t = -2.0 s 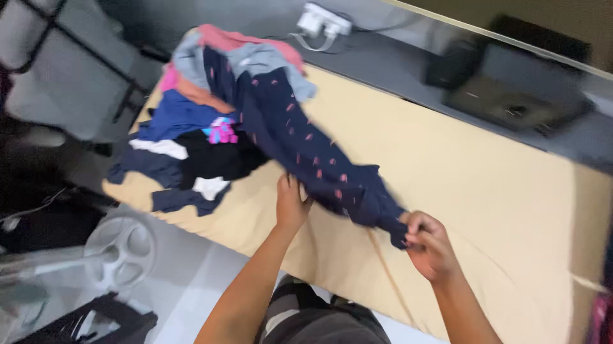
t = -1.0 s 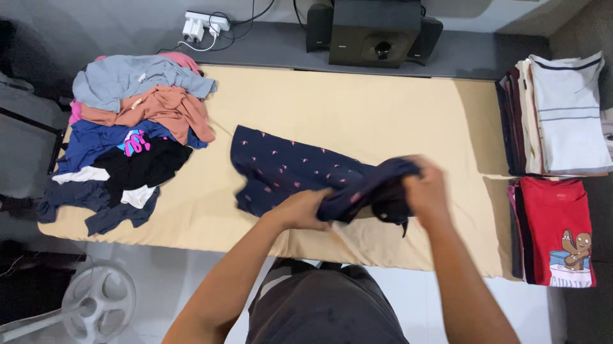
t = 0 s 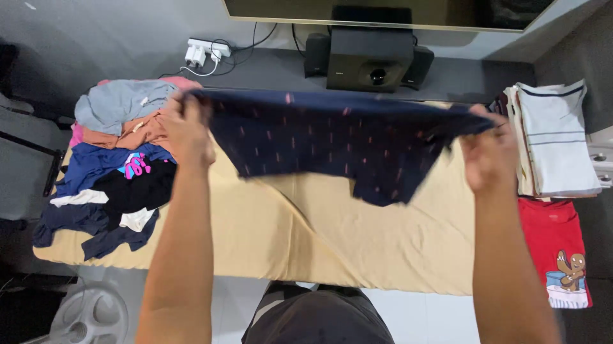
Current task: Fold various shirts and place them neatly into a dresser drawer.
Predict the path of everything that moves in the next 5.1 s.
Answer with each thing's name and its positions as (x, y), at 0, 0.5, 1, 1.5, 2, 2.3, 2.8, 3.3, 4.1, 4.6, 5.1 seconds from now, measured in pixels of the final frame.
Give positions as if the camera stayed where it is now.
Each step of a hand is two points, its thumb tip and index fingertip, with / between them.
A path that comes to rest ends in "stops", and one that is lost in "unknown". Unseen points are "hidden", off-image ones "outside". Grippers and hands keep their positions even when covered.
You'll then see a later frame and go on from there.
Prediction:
navy flamingo-print polo shirt: (330, 139) (319, 148) (322, 173) (328, 185) (334, 185) (329, 184) (330, 183) (328, 183) (327, 185) (325, 187) (335, 196)
left hand: (194, 94)/(194, 87) (220, 203)/(219, 193) (238, 230)/(237, 225) (245, 244)/(244, 234) (394, 257)/(397, 241) (367, 256)/(379, 242) (366, 265)/(377, 260) (362, 264)/(371, 261) (357, 263)/(365, 261) (355, 265)/(366, 259) (259, 251)/(252, 242)
right hand: (481, 123)/(487, 117) (445, 193)/(447, 186) (395, 239)/(406, 233) (402, 266)/(409, 268) (398, 251)/(396, 244) (403, 262)/(404, 254) (403, 219)/(402, 213) (415, 237)/(421, 223) (422, 204)/(434, 201) (410, 182)/(417, 172) (412, 280)/(411, 263)

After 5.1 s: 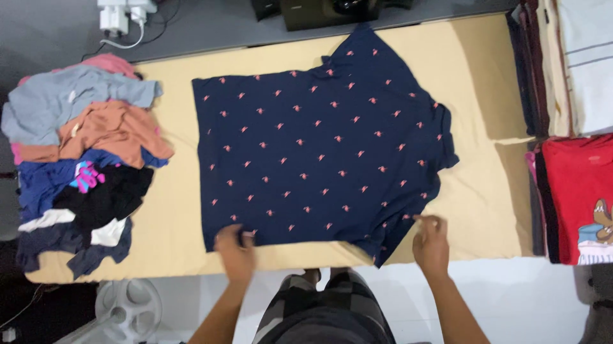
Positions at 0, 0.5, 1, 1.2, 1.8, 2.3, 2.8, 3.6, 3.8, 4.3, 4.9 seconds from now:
navy flamingo-print polo shirt: (321, 153) (323, 157) (313, 156) (315, 132) (322, 126) (322, 126) (326, 124) (323, 125) (325, 124) (330, 117) (319, 122)
left hand: (248, 234)/(239, 227) (222, 249)/(218, 256) (201, 243)/(191, 241) (184, 195)/(179, 193) (281, 178)/(276, 165) (233, 150)/(227, 132) (226, 153)/(223, 150) (352, 129)/(353, 142) (356, 131)/(354, 144) (355, 142)/(351, 147) (335, 127)/(323, 137)
right hand: (419, 234)/(416, 217) (417, 248)/(413, 246) (425, 227)/(420, 228) (430, 156)/(427, 156) (417, 176)/(428, 161) (397, 138)/(412, 119) (414, 117)/(419, 109) (398, 107)/(404, 105) (400, 105)/(406, 102) (421, 136)/(427, 138) (433, 86)/(434, 79)

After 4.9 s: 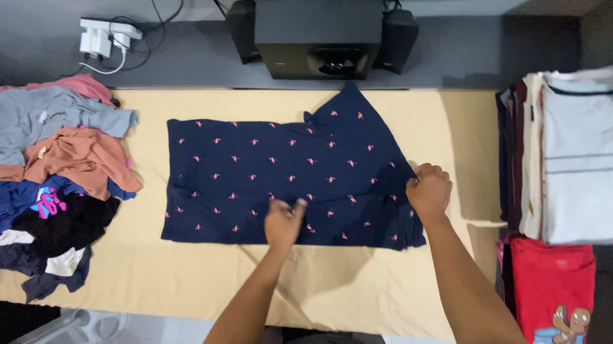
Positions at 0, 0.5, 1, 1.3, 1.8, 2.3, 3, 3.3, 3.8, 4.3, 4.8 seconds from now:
navy flamingo-print polo shirt: (295, 180) (296, 175) (286, 213) (288, 228) (284, 236) (287, 233) (275, 236) (262, 247) (269, 242) (264, 301) (351, 259)
left hand: (304, 204)/(290, 210) (267, 134)/(264, 128) (254, 212)/(250, 206) (307, 239)/(303, 218) (308, 233)/(307, 214) (206, 221)/(207, 211) (193, 210)/(218, 208) (207, 223)/(209, 213) (211, 225)/(199, 223) (230, 260)/(207, 225) (311, 242)/(299, 214)
right hand: (414, 181)/(417, 174) (383, 132)/(392, 129) (406, 218)/(413, 219) (374, 233)/(387, 223) (374, 239)/(372, 225) (253, 214)/(257, 190) (202, 276)/(196, 253) (237, 263)/(235, 234) (241, 269)/(242, 236) (240, 260)/(246, 236) (395, 236)/(393, 222)

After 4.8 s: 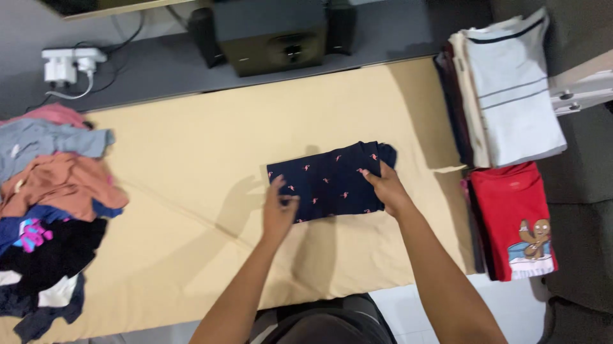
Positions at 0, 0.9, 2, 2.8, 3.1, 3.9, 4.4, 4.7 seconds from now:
navy flamingo-print polo shirt: (328, 183) (360, 171) (409, 211) (459, 81) (466, 83) (490, 97) stops
left hand: (296, 199)/(280, 176) (325, 187)/(320, 171) (362, 159)/(373, 155) (440, 52)/(431, 34) (459, 58)/(452, 26) (355, 223)/(356, 216) (232, 304)/(228, 295) (192, 305)/(189, 298)
right hand: (363, 171)/(360, 162) (344, 176)/(344, 167) (460, 250)/(453, 228) (483, 135)/(478, 141) (484, 138)/(485, 142) (388, 201)/(386, 197) (306, 253)/(305, 247) (240, 244)/(243, 238)

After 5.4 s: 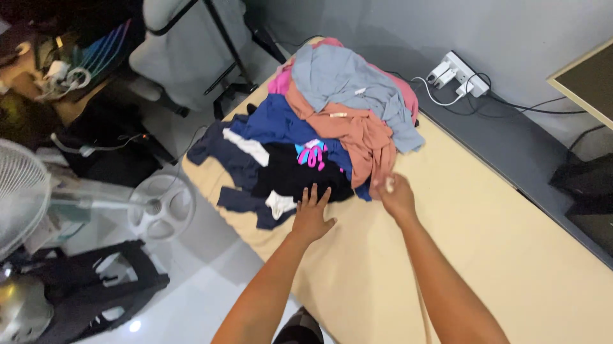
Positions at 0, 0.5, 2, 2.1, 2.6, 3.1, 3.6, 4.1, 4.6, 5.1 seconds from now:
light blue T-shirt: (352, 89) (347, 91) outside outside outside outside outside (443, 309) (438, 326) (414, 340)
left hand: (337, 221)/(330, 188) (332, 229)/(333, 190) outside outside outside (400, 280)/(419, 278) (369, 283)/(391, 295) (333, 299)/(344, 299) (313, 323)/(323, 317) (305, 326)/(312, 320)
right hand: (377, 183)/(389, 175) (382, 140)/(399, 133) outside outside outside outside outside outside outside outside

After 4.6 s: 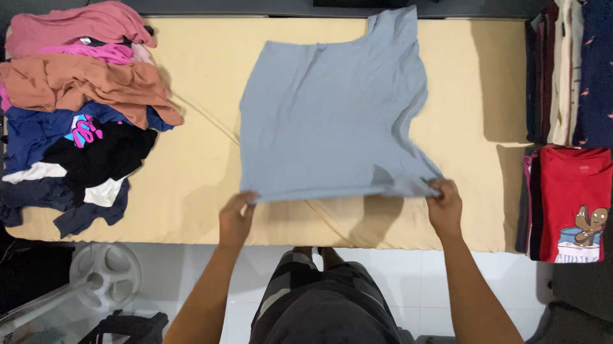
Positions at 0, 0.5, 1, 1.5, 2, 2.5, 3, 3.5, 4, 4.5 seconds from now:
light blue T-shirt: (335, 119) (334, 143) (337, 125) (335, 124) (336, 151) (329, 143) (336, 135) (342, 132) (343, 135) (352, 135)
left hand: (252, 203)/(254, 195) (253, 211)/(252, 203) (250, 166)/(232, 163) (243, 160)/(234, 158) (252, 189)/(234, 181) (365, 174)/(354, 164) (354, 171)/(359, 168) (361, 168)/(363, 164) (327, 128)/(325, 123) (291, 88)/(289, 83)
right hand: (428, 195)/(429, 187) (423, 218)/(418, 206) (418, 175)/(435, 173) (414, 176)/(426, 175) (410, 210)/(426, 207) (388, 150)/(399, 141) (411, 164)/(409, 172) (412, 121)/(419, 118) (420, 104)/(430, 98) (419, 89)/(427, 87)

